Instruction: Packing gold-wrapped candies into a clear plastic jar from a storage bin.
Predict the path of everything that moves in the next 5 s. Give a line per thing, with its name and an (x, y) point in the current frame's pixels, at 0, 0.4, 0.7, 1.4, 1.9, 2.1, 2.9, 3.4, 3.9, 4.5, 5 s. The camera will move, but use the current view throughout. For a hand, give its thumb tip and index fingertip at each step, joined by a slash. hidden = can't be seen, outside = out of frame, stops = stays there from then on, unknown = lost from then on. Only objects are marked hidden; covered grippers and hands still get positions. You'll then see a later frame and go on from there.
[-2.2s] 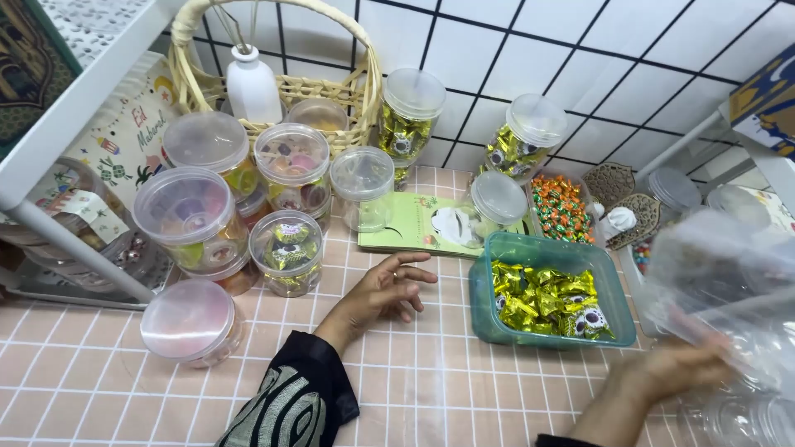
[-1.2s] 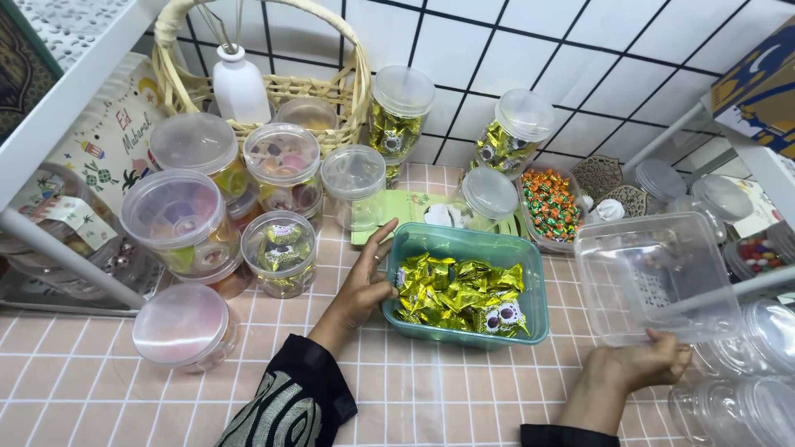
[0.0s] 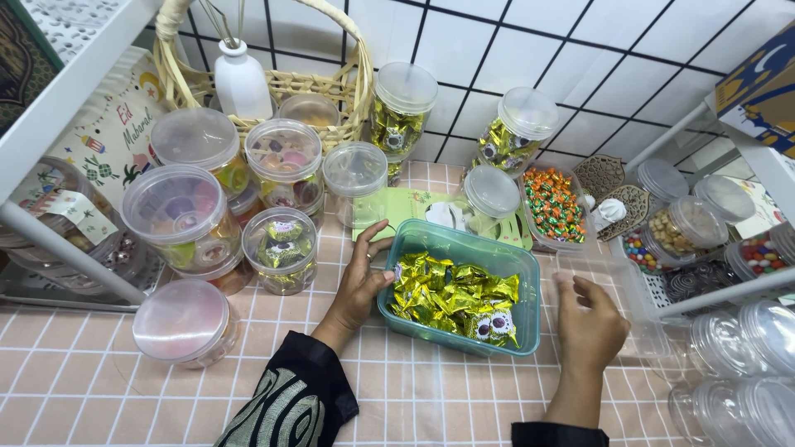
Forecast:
teal plastic bin: (460, 288) (487, 281) (507, 280) (517, 280) stops
clear plastic jar: (358, 194) (358, 194) (358, 194) (358, 194) (394, 215) (392, 254) (392, 260) (375, 234) (382, 236) (405, 264) (404, 256)
round translucent jar lid: (355, 166) (355, 166) (355, 166) (350, 167) (430, 212) (426, 252) (431, 261) (584, 221) hidden hidden hidden
left hand: (390, 274)/(387, 223) (402, 277)/(398, 227) (411, 278)/(422, 244) (382, 250)/(392, 231) (359, 244)/(356, 204) (371, 261)/(365, 206) (365, 279)/(371, 207) (324, 229)/(373, 216) (339, 234)/(380, 223) (367, 255)/(390, 229) (366, 257)/(379, 218)
right hand: (562, 278)/(573, 281) (550, 292)/(558, 270) (571, 281)/(577, 266) (348, 211)/(364, 163) (407, 254)/(446, 159) (412, 287)/(430, 209) (420, 302)/(427, 228) (551, 230)/(608, 195) (595, 266)/(586, 276) (514, 279)/(503, 258) (504, 253)/(509, 246)

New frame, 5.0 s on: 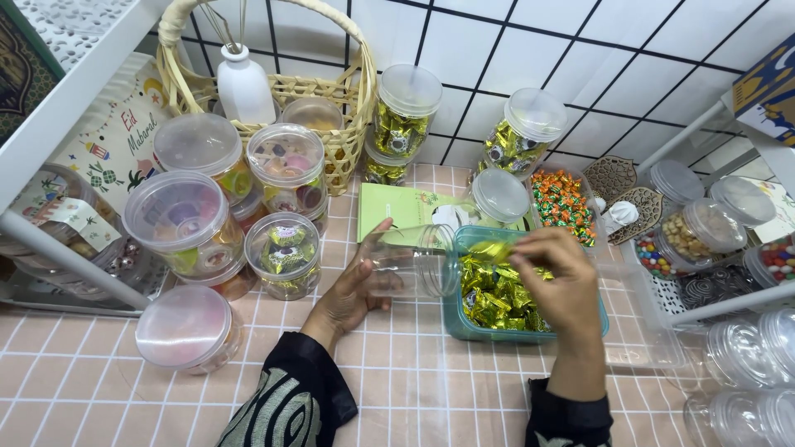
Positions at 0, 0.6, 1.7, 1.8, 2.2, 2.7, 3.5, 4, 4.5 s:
clear plastic jar: (409, 261) (407, 267) (408, 266) (408, 265) (409, 276) (408, 271) (428, 286) stops
gold-wrapped candy: (492, 251) (402, 275) (393, 280) (394, 280) (394, 291) (395, 290) (403, 299) hidden hidden
gold-wrapped candy: hidden hidden (488, 254) (481, 257) (451, 264) (416, 271) (410, 265) hidden hidden
left hand: (370, 262)/(384, 222) (386, 293)/(383, 219) (366, 280)/(387, 226) (366, 279)/(387, 230) (367, 275)/(392, 235) (376, 290)/(392, 230) (386, 323)/(399, 226) (388, 328)/(401, 229) (383, 318)/(398, 224)
right hand: (511, 258)/(516, 251) (496, 256)/(496, 252) (513, 258)/(523, 245) (504, 260)/(515, 248) (464, 276)/(467, 289) (455, 286)/(444, 282) (428, 298)/(430, 281) (447, 284)/(445, 272) (456, 285)/(452, 287)

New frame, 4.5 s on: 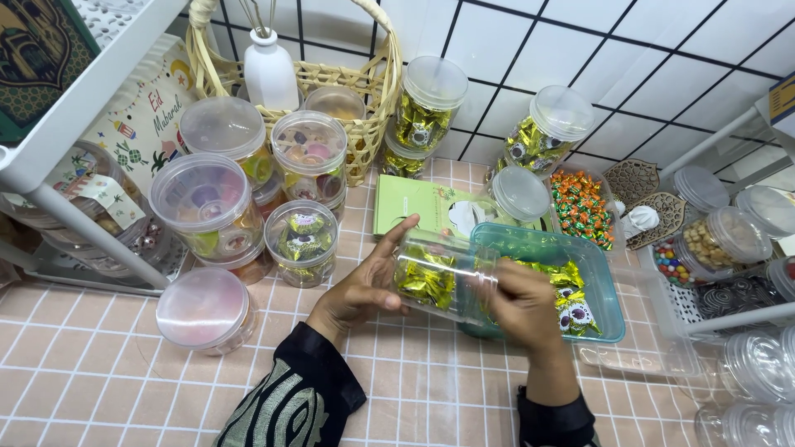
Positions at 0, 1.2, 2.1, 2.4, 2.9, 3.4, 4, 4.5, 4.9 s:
clear plastic jar: (445, 277) (423, 256) stops
gold-wrapped candy: hidden (488, 278) (428, 251) (428, 251) (425, 248) hidden hidden hidden hidden
gold-wrapped candy: hidden hidden hidden hidden hidden (492, 273) (471, 260) (417, 230) (413, 228)
left hand: (400, 311)/(416, 217) (378, 259)/(402, 214) (375, 251)/(412, 228) (375, 250)/(415, 231) (376, 251)/(412, 235) (380, 255)/(406, 222) (381, 257)/(401, 214) (385, 262)/(399, 215) (379, 258)/(392, 212)
right hand: (473, 281)/(469, 283) (505, 286)/(516, 280) (504, 290)/(506, 269) (491, 299)/(482, 289) (490, 299)/(480, 289) (495, 270)/(500, 271) (484, 276)/(484, 274) (459, 263)/(458, 263) (533, 261)/(525, 247)

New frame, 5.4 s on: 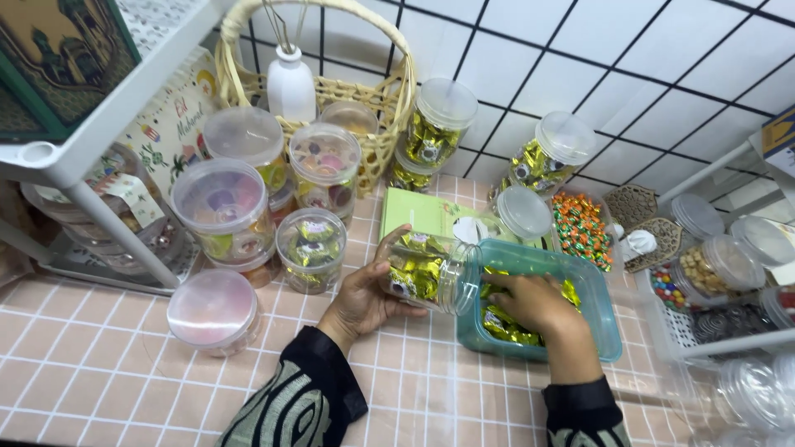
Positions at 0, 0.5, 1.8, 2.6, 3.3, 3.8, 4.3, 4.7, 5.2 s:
gold-wrapped candy: hidden (527, 257) (465, 268) (457, 267) (472, 267) (446, 261) (457, 261) (444, 271) (423, 272)
left hand: (383, 264)/(399, 224) (391, 274)/(400, 224) (390, 291)/(394, 221) (390, 282)/(401, 221) (386, 281)/(396, 219) (392, 280)/(401, 224) (390, 279)/(399, 224) (395, 283)/(406, 225) (398, 283)/(408, 226)
right hand: (494, 294)/(485, 280) (521, 267)/(540, 250) (477, 247)/(468, 267) (476, 278)/(475, 263) (491, 273)/(492, 267) (469, 270)/(466, 260) (478, 270)/(478, 262) (467, 277)/(464, 271) (444, 279)/(447, 280)

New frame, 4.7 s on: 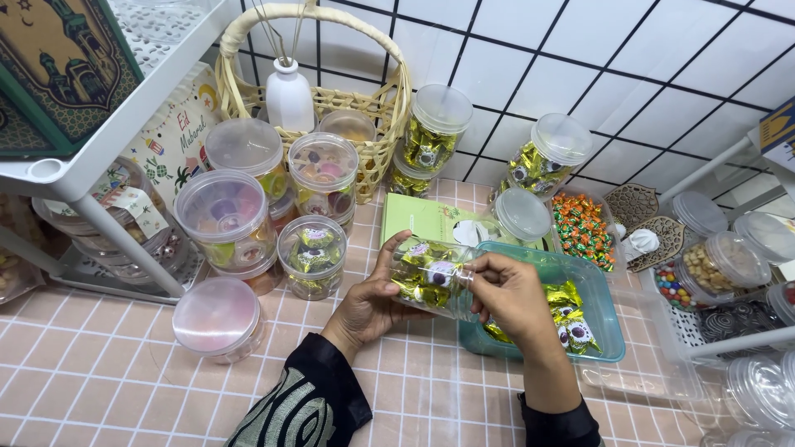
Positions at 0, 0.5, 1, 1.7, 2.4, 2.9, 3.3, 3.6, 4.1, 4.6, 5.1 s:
gold-wrapped candy: (442, 274) (422, 277) hidden hidden hidden hidden hidden hidden hidden hidden hidden
gold-wrapped candy: hidden hidden (513, 298) (488, 269) (448, 281) hidden hidden hidden hidden hidden hidden
left hand: (394, 288)/(404, 230) (396, 288)/(406, 231) (382, 268)/(394, 228) (381, 289)/(392, 229) (394, 298)/(396, 233) (388, 273)/(397, 228) (386, 263)/(395, 235) (394, 272)/(399, 240) (381, 257)/(392, 233) (381, 253)/(400, 237) (375, 248)/(399, 232)
right hand: (465, 281)/(462, 274) (442, 283)/(445, 283) (515, 319)/(512, 297) (501, 278)/(503, 263) (447, 286)/(445, 277) (454, 274)/(434, 252) (437, 270)/(431, 258) (443, 274)/(431, 263) (441, 282)/(433, 277) (549, 277)/(552, 268) (517, 316)/(524, 285)

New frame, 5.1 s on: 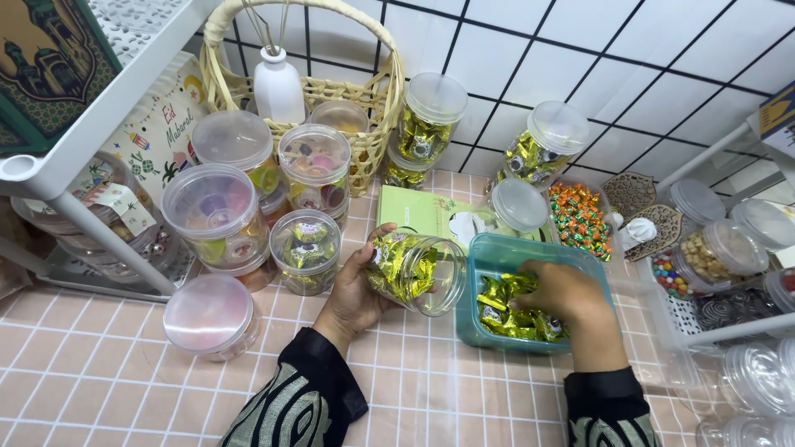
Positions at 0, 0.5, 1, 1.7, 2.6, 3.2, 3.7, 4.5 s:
clear plastic jar: (416, 271) (415, 269) (413, 276) (407, 264) (412, 268) (412, 269) (412, 266) (400, 256)
gold-wrapped candy: (522, 286) (516, 259) (417, 279) (405, 265) (413, 269) hidden hidden hidden
gold-wrapped candy: hidden hidden hidden hidden (528, 247) (437, 276) (438, 271) (417, 256)
left hand: (369, 241)/(393, 225) (361, 236)/(397, 227) (370, 236)/(403, 226) (356, 226)/(407, 247) (363, 233)/(401, 229) (367, 234)/(395, 226) (364, 233)/(393, 225) (352, 230)/(386, 224)
right hand: (514, 307)/(521, 276) (522, 276)/(515, 249) (432, 264)/(428, 257) (487, 294)/(477, 266) (527, 265)/(533, 234) (424, 287)/(424, 250) (442, 286)/(427, 244) (433, 266)/(419, 251)

